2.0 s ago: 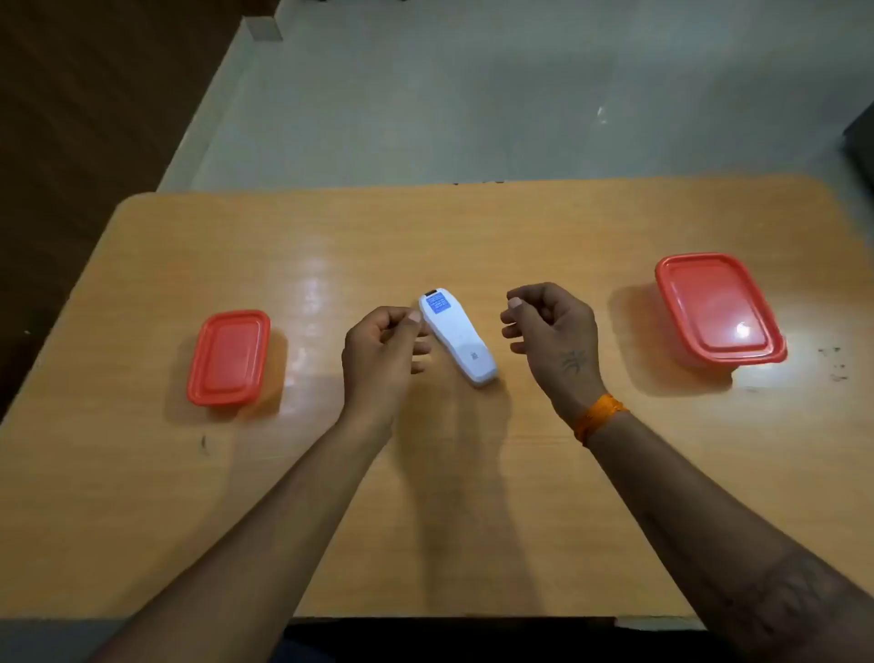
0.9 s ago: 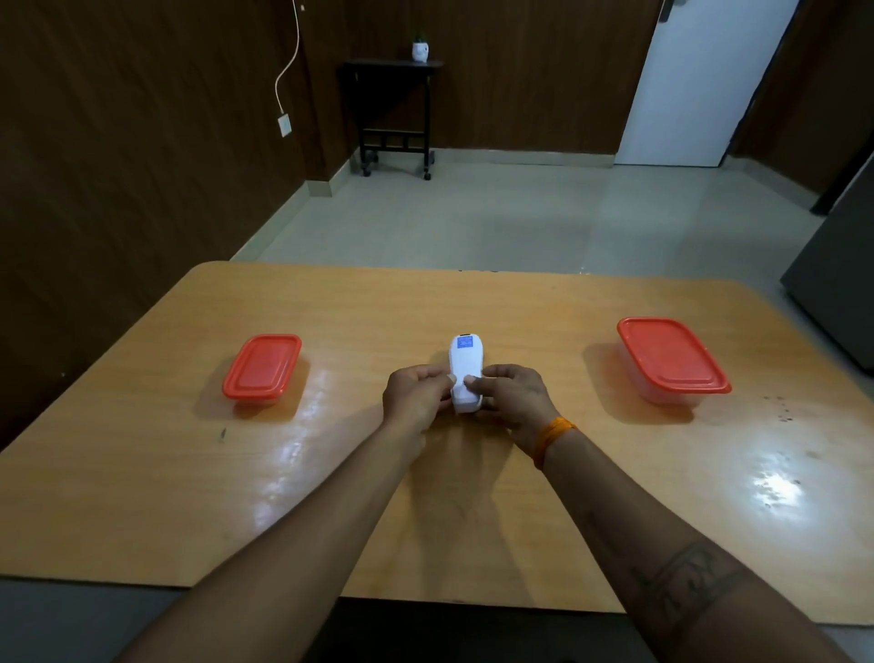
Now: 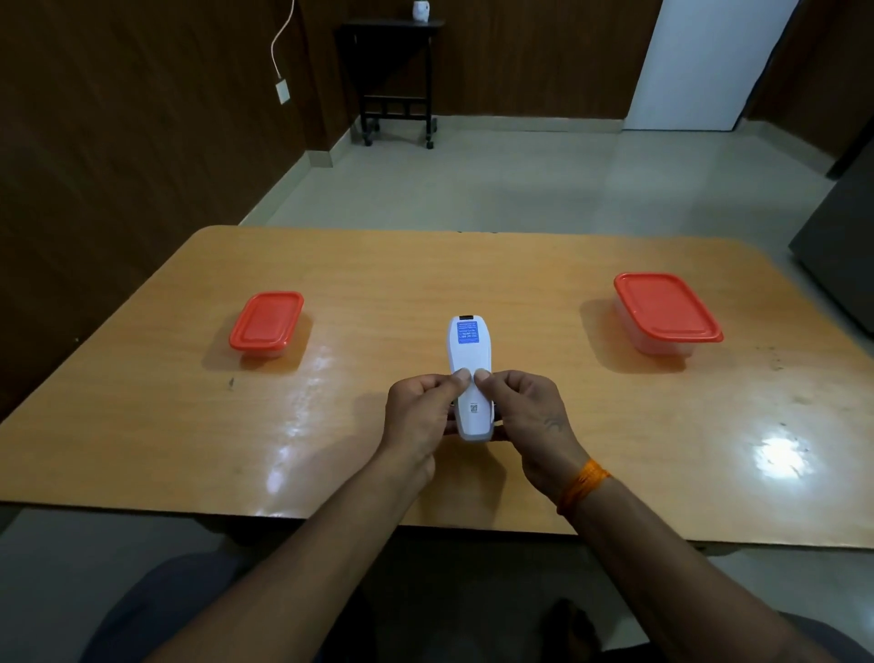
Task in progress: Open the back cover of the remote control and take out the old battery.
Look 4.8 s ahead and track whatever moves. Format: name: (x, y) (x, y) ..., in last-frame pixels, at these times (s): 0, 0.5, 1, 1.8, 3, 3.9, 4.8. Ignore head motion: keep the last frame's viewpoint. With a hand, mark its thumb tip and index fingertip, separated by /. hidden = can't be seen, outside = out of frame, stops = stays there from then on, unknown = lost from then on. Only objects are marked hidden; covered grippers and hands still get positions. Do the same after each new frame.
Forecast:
white remote control: (471, 377) (464, 377) (457, 373) (451, 395) (450, 395) (455, 394) (448, 399)
white battery cover: (475, 411) (470, 413) (473, 401) (533, 382) stops
left hand: (465, 370)/(470, 381) (453, 363)/(458, 373) (451, 368)/(447, 380) (449, 380)/(440, 393) (439, 405)/(443, 394) (452, 405)/(446, 391) (436, 403)/(439, 385)
right hand: (479, 371)/(471, 392) (474, 375)/(466, 387) (451, 405)/(470, 388) (517, 388)/(547, 385) (448, 437)/(461, 391) (446, 433)/(454, 395) (455, 405)/(459, 398)

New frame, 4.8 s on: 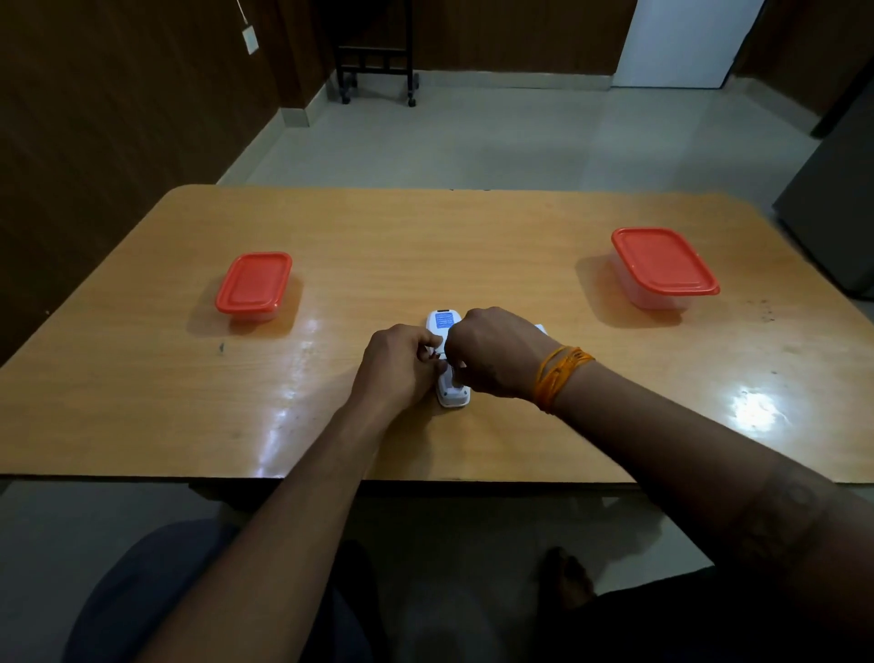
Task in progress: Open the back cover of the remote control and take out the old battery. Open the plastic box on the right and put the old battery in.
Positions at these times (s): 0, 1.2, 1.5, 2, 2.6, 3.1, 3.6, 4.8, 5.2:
red battery: hidden hidden hidden (457, 351) (576, 383) (572, 382) (571, 395) stops
red battery: hidden hidden (460, 367) (497, 358) (594, 384) (595, 385) (604, 396) stops
large clear plastic box: (655, 287) (655, 287) (655, 287) (655, 287) (655, 287) (655, 287) (655, 287) (624, 292) (612, 305)
large red lid: (664, 261) (664, 261) (664, 261) (664, 261) (664, 261) (664, 261) (664, 261) (641, 264) (631, 272)
left hand: (437, 362)/(439, 344) (434, 359)/(436, 339) (432, 361)/(433, 337) (455, 359)/(455, 339) (576, 381)/(576, 377) (583, 380)/(573, 378) (602, 339)/(595, 333) (660, 315)/(589, 248) (641, 308)/(582, 256)
right hand: (458, 363)/(461, 356) (445, 380)/(446, 377) (451, 374)/(458, 367) (509, 363)/(496, 355) (593, 383)/(602, 392) (596, 384)/(611, 390) (660, 343)/(661, 364) (660, 291)/(673, 289) (638, 301)/(638, 274)

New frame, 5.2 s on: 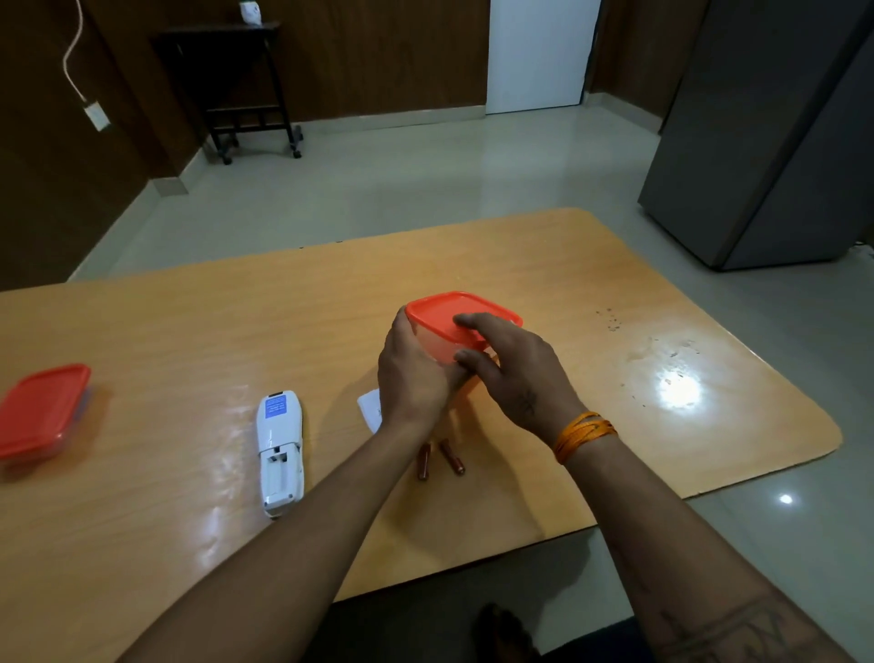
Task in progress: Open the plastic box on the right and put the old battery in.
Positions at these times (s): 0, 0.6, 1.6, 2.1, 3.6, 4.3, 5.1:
red battery: (423, 462) (423, 462) (423, 462) (423, 462) (429, 320) (433, 329) (437, 339)
red battery: (452, 458) (452, 458) (452, 458) (452, 458) (454, 315) (474, 320) (474, 320)
large clear plastic box: (453, 350) (444, 340) (441, 321) (446, 320) stops
large red lid: (462, 314) (447, 311) (553, 325) (531, 373) (526, 387) (526, 387) (540, 382)
left hand: (473, 352)/(409, 307) (474, 348)/(412, 301) (443, 360)/(398, 314) (433, 368)/(393, 327) (426, 333)/(417, 345) (447, 309)/(434, 306) (537, 404)/(509, 391)
right hand: (461, 349)/(460, 319) (461, 332)/(463, 309) (610, 286)/(596, 297) (574, 329)/(580, 341) (450, 321)/(473, 332) (480, 308)/(487, 313) (566, 377)/(583, 400)

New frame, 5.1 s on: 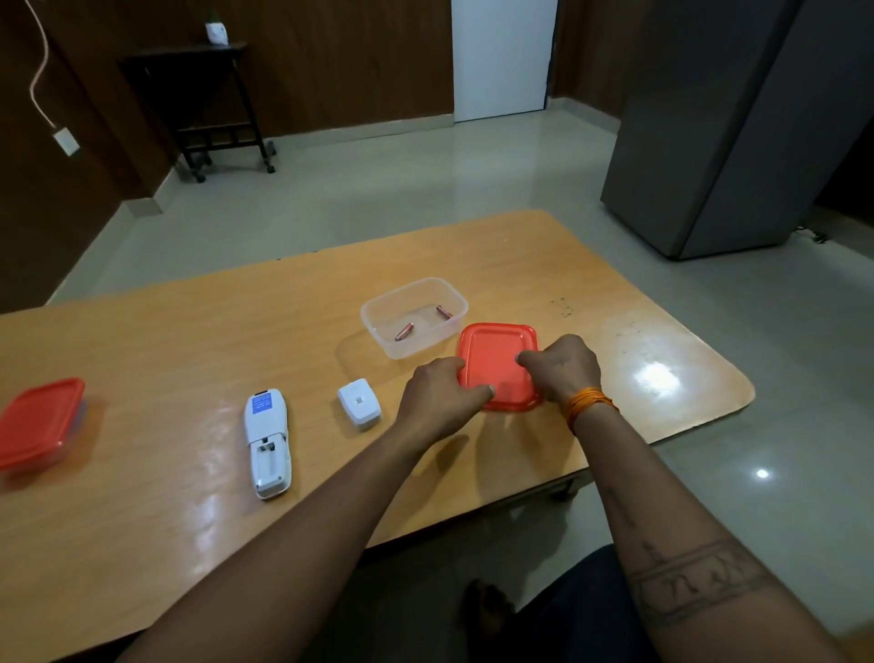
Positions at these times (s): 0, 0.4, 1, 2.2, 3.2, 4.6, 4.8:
large clear plastic box: (414, 317) (414, 317) (414, 317) (410, 332) (411, 332) (421, 343) (422, 341)
large red lid: (498, 365) (505, 344) (430, 304) (413, 312) (414, 309) (420, 320) (422, 318)
left hand: (493, 382)/(471, 374) (494, 375)/(472, 361) (383, 308)/(377, 309) (367, 312)/(366, 315) (372, 313)/(369, 335) (400, 335)/(388, 343) (395, 331)/(394, 339)
right hand: (521, 359)/(536, 378) (535, 340)/(536, 348) (475, 317)/(468, 304) (460, 294)/(464, 295) (426, 303)/(444, 313) (451, 305)/(459, 307) (459, 311)/(461, 330)

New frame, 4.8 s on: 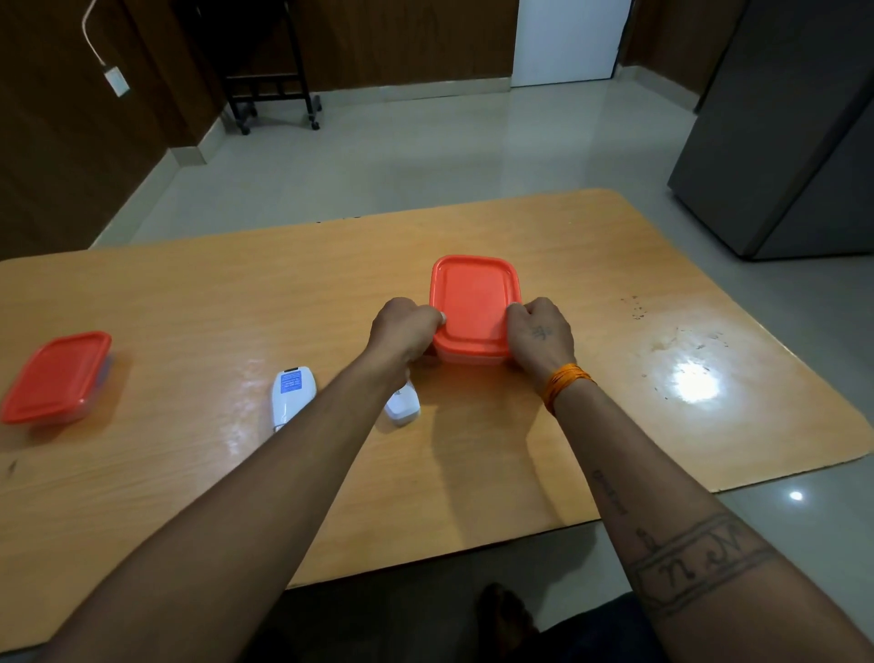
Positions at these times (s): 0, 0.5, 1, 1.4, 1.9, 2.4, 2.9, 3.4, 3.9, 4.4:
large clear plastic box: (474, 332) (468, 317) (478, 325) (466, 323) (468, 348) (468, 348) (466, 325) (477, 329) (519, 299) (582, 246)
large red lid: (474, 305) (468, 287) (479, 309) (466, 310) (468, 340) (468, 340) (466, 311) (477, 313) (519, 276) (583, 226)
left hand: (444, 317)/(441, 326) (431, 265)/(425, 301) (449, 281)/(442, 318) (413, 253)/(429, 315) (439, 271)/(438, 302) (438, 247)/(435, 307) (407, 257)/(438, 312) (449, 294)/(445, 326) (482, 288)/(479, 307) (567, 243)/(556, 246)
right hand: (519, 301)/(517, 323) (503, 270)/(509, 300) (528, 254)/(494, 309) (517, 256)/(485, 317) (501, 254)/(483, 311) (495, 257)/(477, 315) (516, 256)/(510, 319) (534, 258)/(519, 317) (564, 292)/(564, 284) (625, 231)/(623, 230)

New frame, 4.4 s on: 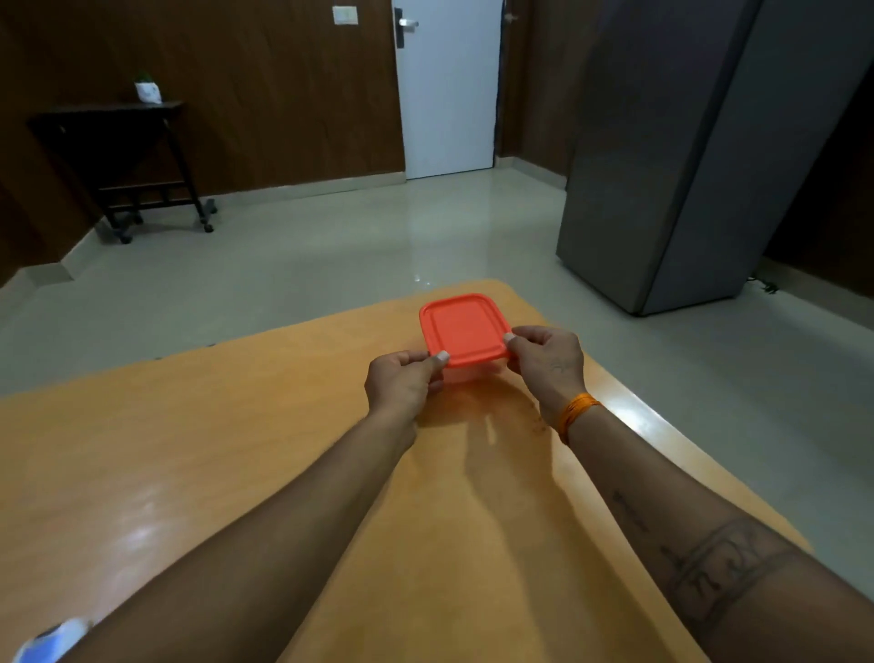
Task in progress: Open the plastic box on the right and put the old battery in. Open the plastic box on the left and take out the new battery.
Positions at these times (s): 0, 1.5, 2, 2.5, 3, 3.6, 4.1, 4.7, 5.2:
large clear plastic box: (467, 354) (480, 303) (480, 303) (480, 303) (480, 303) (480, 303) (480, 303) hidden hidden
large red lid: (466, 329) (476, 280) (476, 280) (476, 280) (476, 280) (476, 280) (476, 280) (476, 280) hidden
left hand: (447, 356)/(436, 361) (386, 361)/(405, 376) outside outside outside outside outside outside outside
right hand: (506, 335)/(505, 333) (465, 386)/(452, 384) (70, 654)/outside outside outside outside outside outside outside

